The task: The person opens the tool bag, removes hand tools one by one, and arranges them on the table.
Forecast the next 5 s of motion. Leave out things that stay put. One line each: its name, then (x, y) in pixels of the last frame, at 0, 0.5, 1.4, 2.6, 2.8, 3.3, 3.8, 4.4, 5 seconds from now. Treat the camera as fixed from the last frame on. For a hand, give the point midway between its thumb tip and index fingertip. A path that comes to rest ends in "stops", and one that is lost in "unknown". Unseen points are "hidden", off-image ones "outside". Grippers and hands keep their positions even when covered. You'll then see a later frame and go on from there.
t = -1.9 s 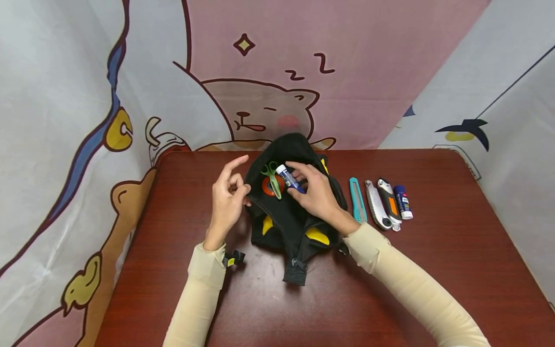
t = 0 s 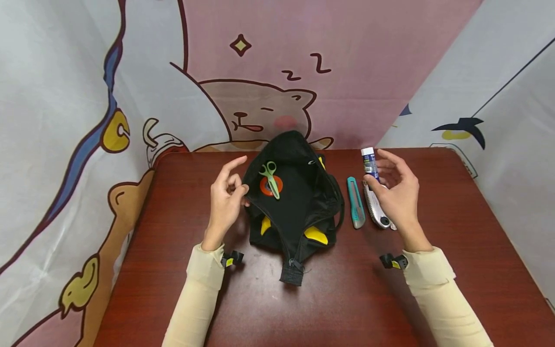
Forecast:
blue glue stick with white cap: (370, 165) (396, 173) (415, 193) (411, 197) stops
right hand: (379, 164) (407, 171) (428, 189) (426, 192) (427, 192) (431, 191) (432, 188) (421, 162) (365, 144)

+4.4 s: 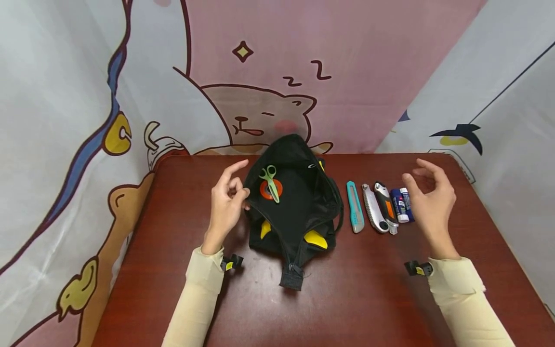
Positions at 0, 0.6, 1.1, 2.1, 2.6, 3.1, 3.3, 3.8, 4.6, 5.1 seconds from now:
right hand: (420, 167) (365, 149) (318, 152) (281, 167) (278, 177) (277, 181) (275, 184) (276, 187) (279, 188) (282, 187)

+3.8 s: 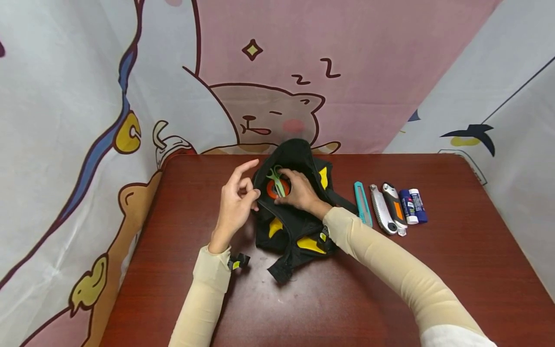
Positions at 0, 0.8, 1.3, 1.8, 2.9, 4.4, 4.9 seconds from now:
light green scissors: (277, 182) (279, 183) (279, 182) (277, 182) (282, 180) (345, 167) (390, 170)
right hand: (283, 186) (286, 187) (290, 187) (289, 187) (298, 187) (363, 184) (404, 188)

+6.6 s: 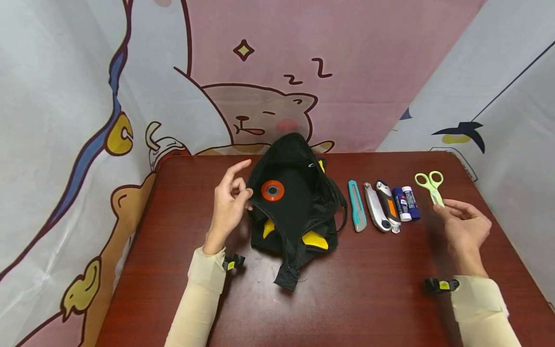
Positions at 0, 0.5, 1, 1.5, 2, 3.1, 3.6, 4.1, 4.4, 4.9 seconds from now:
light green scissors: (433, 189) (427, 197) (427, 198) (428, 201) (425, 201) hidden (422, 201) stops
right hand: (447, 203) (441, 211) (440, 213) (444, 215) (443, 215) (418, 168) (375, 155) (325, 151) (309, 148) (288, 159)

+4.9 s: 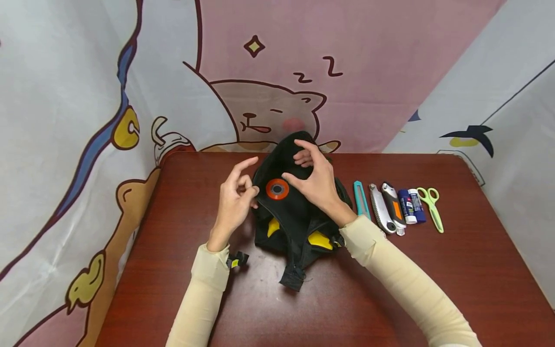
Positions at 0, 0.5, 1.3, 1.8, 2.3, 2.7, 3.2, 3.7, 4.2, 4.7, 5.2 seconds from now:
orange tape roll: (277, 189) (277, 189) (277, 189) (277, 189) (278, 189) (278, 190) (283, 185) (284, 185) (290, 182) (308, 171) (342, 170)
right hand: (295, 158) (288, 173) (287, 183) (283, 188) (284, 189) (284, 190) (288, 188) (289, 189) (296, 186) (315, 175) (352, 174)

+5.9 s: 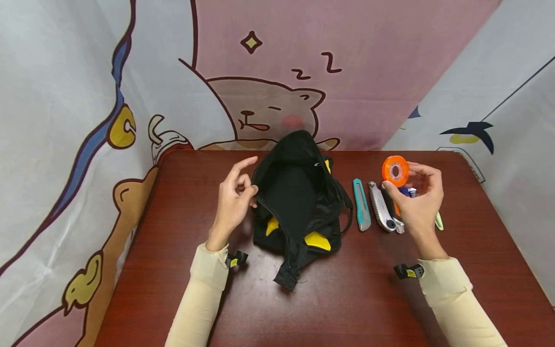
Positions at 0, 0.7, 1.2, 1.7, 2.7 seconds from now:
orange tape roll: (395, 171) (452, 177) (460, 190) (455, 201) (452, 206)
right hand: (406, 173) (462, 177) (472, 190) (466, 204) (466, 207)

